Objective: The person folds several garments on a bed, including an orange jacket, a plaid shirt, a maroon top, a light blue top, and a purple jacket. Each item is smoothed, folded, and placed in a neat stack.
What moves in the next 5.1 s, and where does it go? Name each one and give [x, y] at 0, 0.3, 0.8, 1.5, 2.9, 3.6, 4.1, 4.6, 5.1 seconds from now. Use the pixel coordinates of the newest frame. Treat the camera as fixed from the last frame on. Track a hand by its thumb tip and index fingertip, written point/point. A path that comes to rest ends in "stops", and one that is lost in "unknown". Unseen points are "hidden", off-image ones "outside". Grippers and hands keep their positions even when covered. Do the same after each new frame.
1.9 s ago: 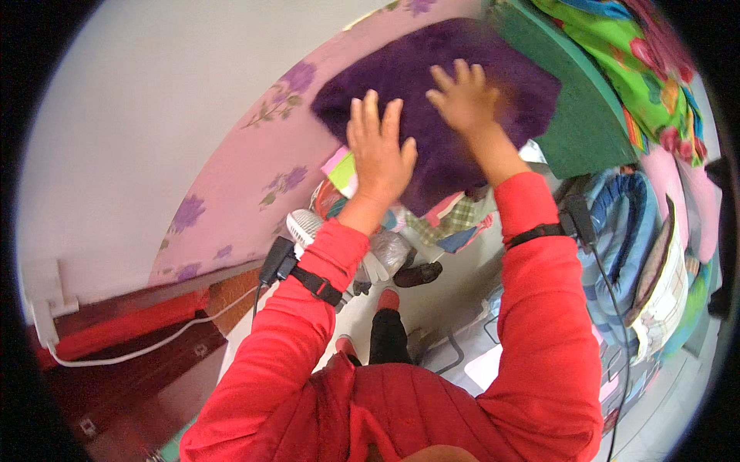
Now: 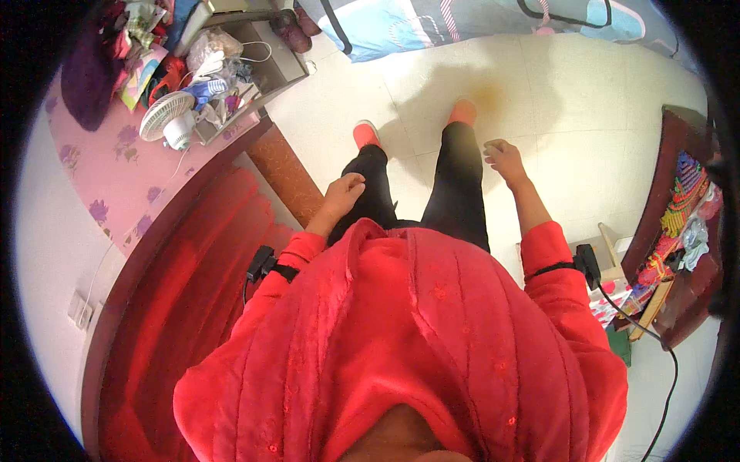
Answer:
small white paper scrap: hidden hidden hidden hidden hidden [330, 158] [334, 186] [357, 197] [392, 228]
left hand: [362, 186]/[362, 179] [355, 185]/[354, 178] [358, 208]/[355, 195] [359, 203]/[358, 190] [342, 203]/[338, 198] [317, 167]/[319, 160] [336, 193]/[343, 185] [363, 203]/[364, 199] [386, 233]/[392, 224]
right hand: [492, 146]/[488, 145] [455, 144]/[455, 143] [424, 93]/[428, 81] [429, 97]/[431, 96] [322, 67]/[314, 64] [332, 160]/[330, 153] [331, 202]/[325, 190] [376, 223]/[380, 211] [395, 237]/[390, 212]

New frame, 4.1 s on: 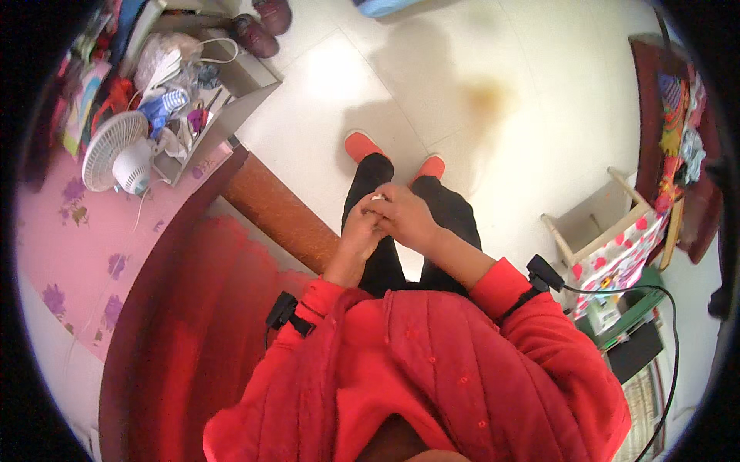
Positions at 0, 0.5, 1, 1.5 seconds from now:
small white paper scrap: [377, 198] [410, 206] [491, 228] hidden
left hand: [381, 207]/[386, 194] [419, 211]/[418, 206] [486, 237]/[490, 222] [439, 313]/[408, 304]
right hand: [381, 220]/[368, 205] [444, 233]/[443, 216] [509, 237]/[486, 205] [422, 276]/[377, 276]

